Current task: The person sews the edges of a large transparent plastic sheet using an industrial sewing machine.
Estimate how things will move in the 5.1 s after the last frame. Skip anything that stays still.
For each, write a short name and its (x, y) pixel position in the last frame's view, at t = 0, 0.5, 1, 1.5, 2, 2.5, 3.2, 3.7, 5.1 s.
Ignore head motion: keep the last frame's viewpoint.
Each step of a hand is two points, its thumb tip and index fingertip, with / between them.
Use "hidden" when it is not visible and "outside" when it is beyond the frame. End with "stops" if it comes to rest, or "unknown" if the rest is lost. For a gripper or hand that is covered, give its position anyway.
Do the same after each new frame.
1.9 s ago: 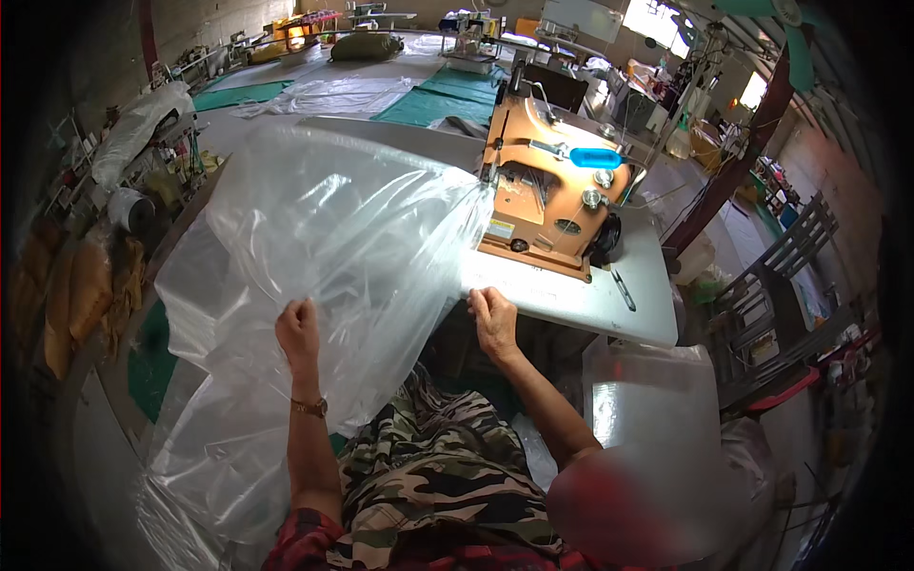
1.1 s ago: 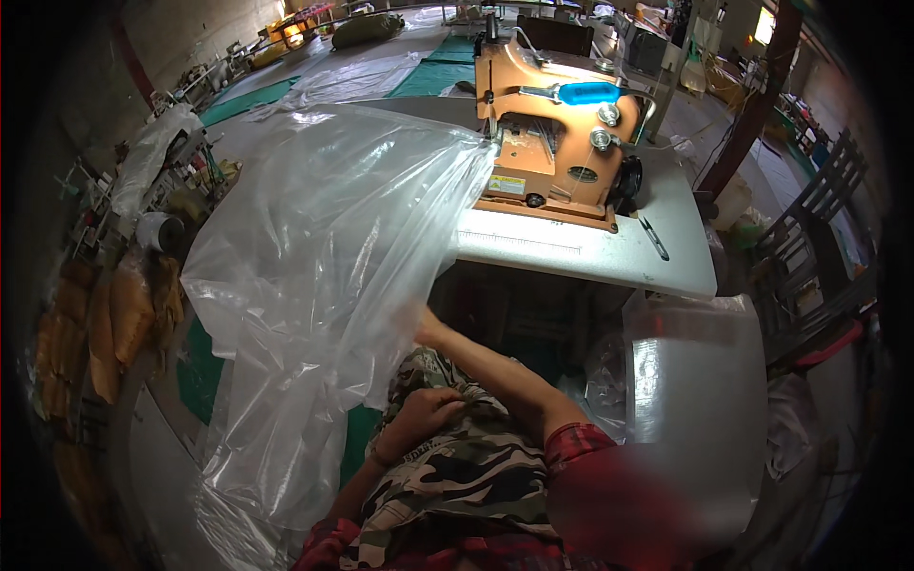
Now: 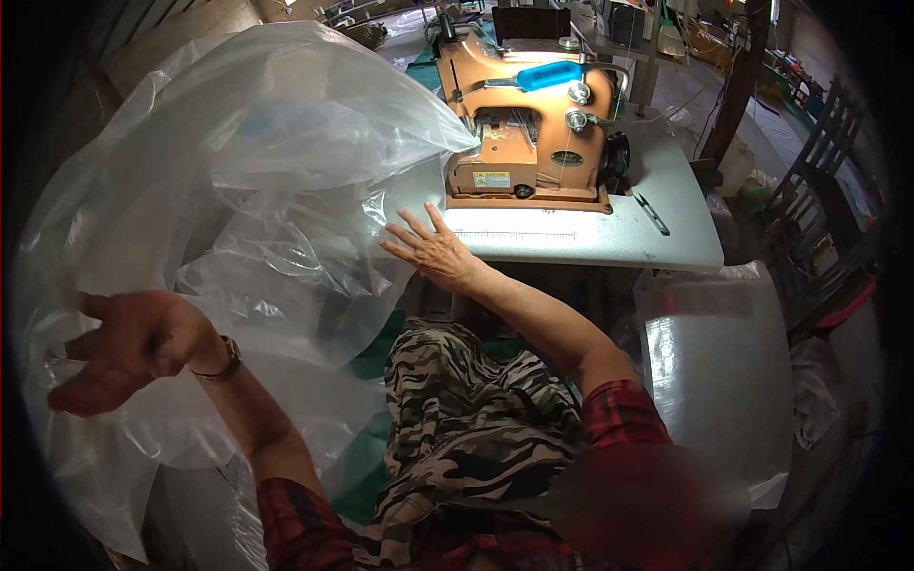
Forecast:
large transparent plastic sheet: (243, 243) (273, 298) (306, 281) (341, 271) (341, 269) (344, 271) (345, 273) (332, 283) (326, 288)
slim metal tweezers: (530, 136) (530, 136) (530, 136) (530, 136) (530, 136) (530, 136) (530, 136) (528, 138) (494, 164)
left hand: (158, 370)/(61, 408) (219, 268)/(203, 231) (476, 166)/(461, 145) (474, 143)/(466, 142) (462, 151)/(466, 147) (450, 154)/(459, 147) (451, 159)/(459, 151) (454, 157)/(465, 153) (458, 153)/(470, 151)
right hand: (417, 280)/(389, 246) (424, 288)/(426, 282) (437, 288)/(442, 282) (439, 288)/(442, 286) (447, 290)/(454, 288) (460, 299)/(467, 295) (431, 293)/(435, 290) (522, 153)/(531, 154) (501, 189)/(518, 198)

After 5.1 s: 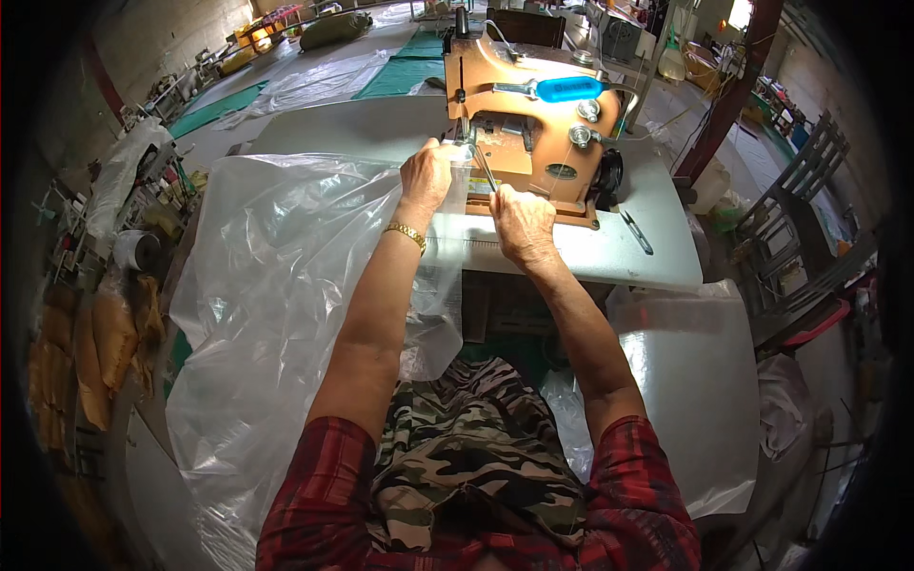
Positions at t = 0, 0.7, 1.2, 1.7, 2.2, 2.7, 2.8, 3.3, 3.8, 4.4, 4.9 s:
large transparent plastic sheet: (300, 293) (299, 296) (298, 300) (293, 299) (292, 306) (299, 307) (303, 310) (317, 305) (321, 311) (323, 306) (323, 299)
slim metal tweezers: (486, 170) (480, 158) (481, 147) (521, 132) (521, 153) stops
left hand: (446, 154)/(458, 153) (442, 156)/(455, 146) (452, 181)/(460, 164) (423, 233)/(410, 218) (403, 293)/(403, 283) (387, 285)/(391, 278) (391, 288)/(395, 285) (452, 311)/(437, 315) (432, 310)/(426, 311) (440, 317)/(434, 320) (447, 312)/(430, 313)
right hand: (489, 196)/(506, 207) (488, 180)/(491, 170) (487, 165)/(488, 158) (510, 149)/(516, 143) (427, 253)/(437, 221) (444, 281)/(441, 299) (460, 282)/(455, 305) (435, 347)/(442, 348) (436, 356)/(447, 359) (438, 355)/(446, 354) (463, 249)/(469, 246)

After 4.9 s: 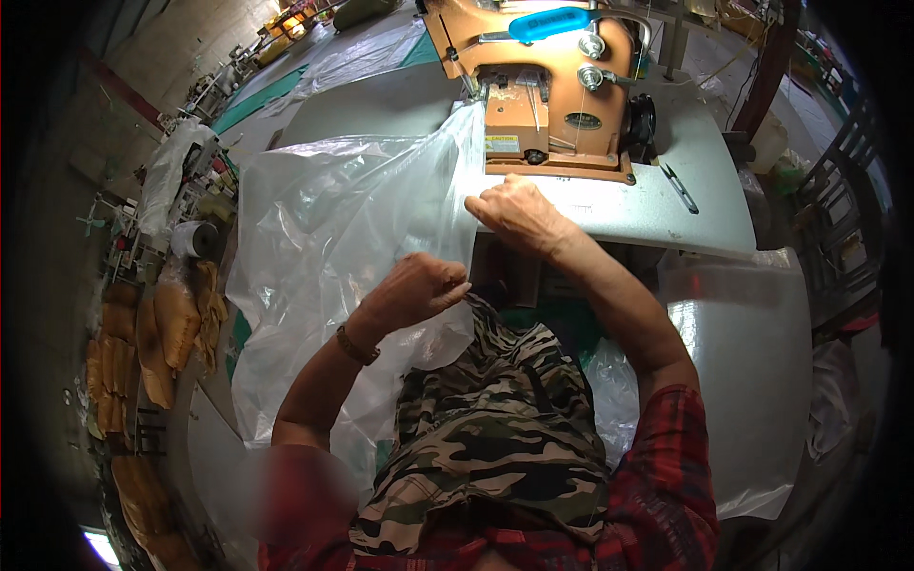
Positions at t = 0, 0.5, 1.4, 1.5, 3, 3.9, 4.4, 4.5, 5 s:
slim metal tweezers: (534, 106) (534, 106) (534, 106) (534, 106) (500, 130) (486, 119) stops
left hand: (463, 280)/(447, 280) (427, 141)/(421, 143) (491, 132)/(476, 122) (487, 131)/(474, 121) (467, 126)/(475, 112) stops
right hand: (483, 213)/(489, 209) (474, 223)/(482, 221) (466, 219)/(472, 218) (465, 219)/(471, 218) (497, 152)/(501, 137) (477, 136)/(468, 143) (480, 137)/(470, 139) stops

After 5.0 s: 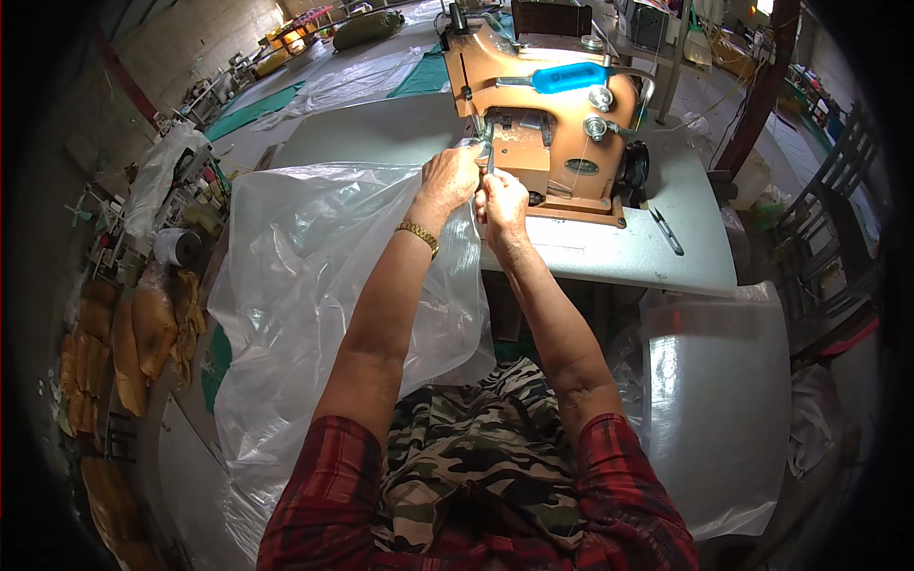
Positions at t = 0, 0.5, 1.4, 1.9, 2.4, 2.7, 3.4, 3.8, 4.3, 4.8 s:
right hand: (485, 177)/(477, 173) (486, 180)/(481, 179) (496, 182)/(500, 176) (505, 182)/(504, 173) (500, 181)/(500, 172) (498, 184)/(501, 173) (509, 184)/(507, 169) (503, 176)/(502, 165) (516, 178)/(507, 161) (506, 174)/(496, 156)

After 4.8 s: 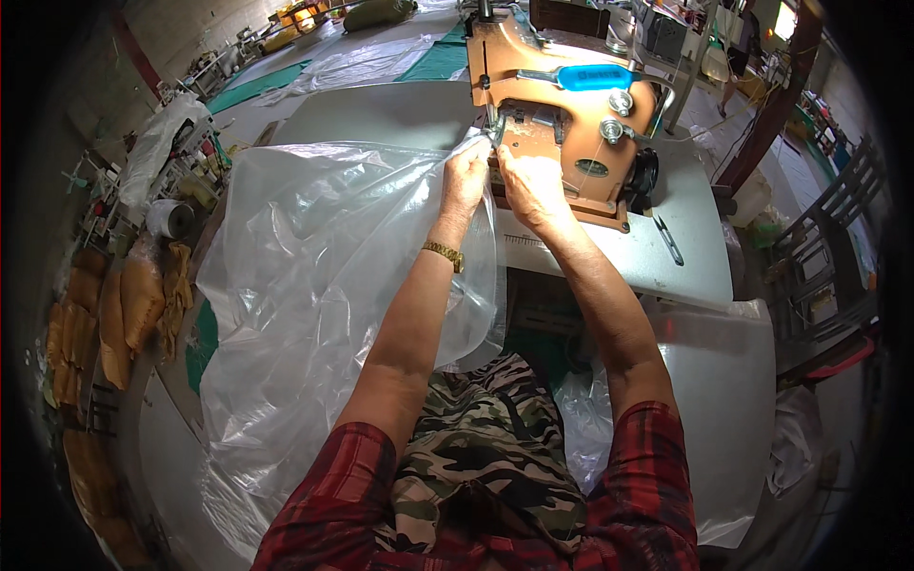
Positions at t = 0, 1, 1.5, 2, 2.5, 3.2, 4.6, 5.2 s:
large transparent plastic sheet: (331, 278) (326, 278) (327, 273) (322, 262) (330, 265) (344, 255) (333, 276) (321, 301)
slim metal tweezers: (497, 144) (508, 149) (536, 123) hidden hidden (548, 142) stops
left hand: (485, 148)/(487, 140) (484, 164)/(490, 146) (488, 164)/(491, 146) (490, 169)/(491, 156) (487, 167)/(488, 152) (481, 169)/(487, 154) (495, 267)/(466, 214) (425, 348)/(428, 329)
right hand: (513, 168)/(504, 149) (530, 168)/(524, 153) (540, 139)/(542, 128) (469, 52)/(475, 31) (476, 70)/(472, 59) (484, 181)/(485, 151) (513, 228)/(516, 205) (492, 319)/(500, 321)

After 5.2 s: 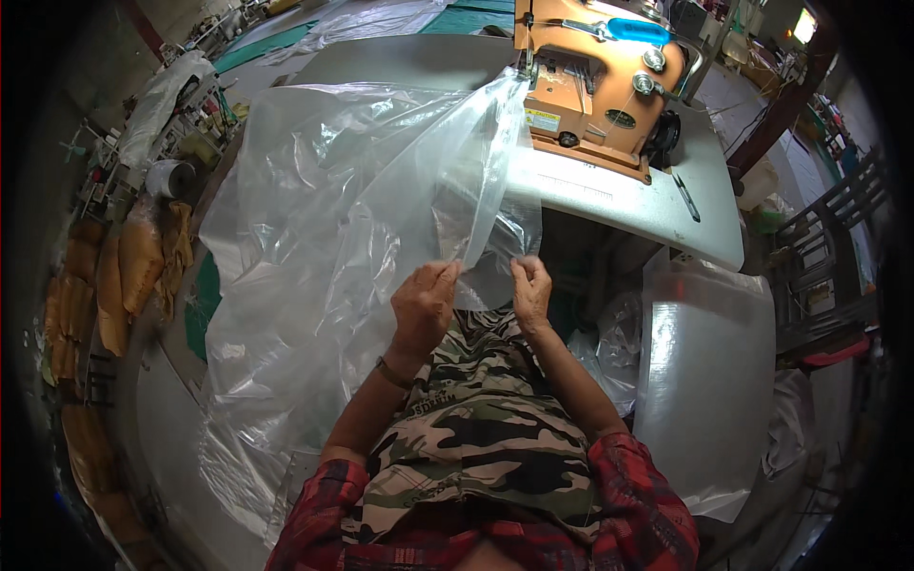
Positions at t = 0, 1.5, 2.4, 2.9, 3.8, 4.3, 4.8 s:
large transparent plastic sheet: (343, 236) (352, 242) (341, 229) (341, 237) (338, 252) (343, 257) (342, 258)
left hand: (453, 283)/(457, 262) (459, 282)/(463, 285) (442, 287)/(442, 281) (454, 289)/(454, 281) (448, 284)/(449, 279) (440, 284)/(436, 266) (434, 288)/(437, 256)
right hand: (514, 262)/(522, 265) (458, 334)/(463, 331) (414, 260)/(403, 251) (518, 152)/(503, 146) (520, 160)/(513, 153) (533, 138)/(524, 129) (527, 122)/(520, 118)

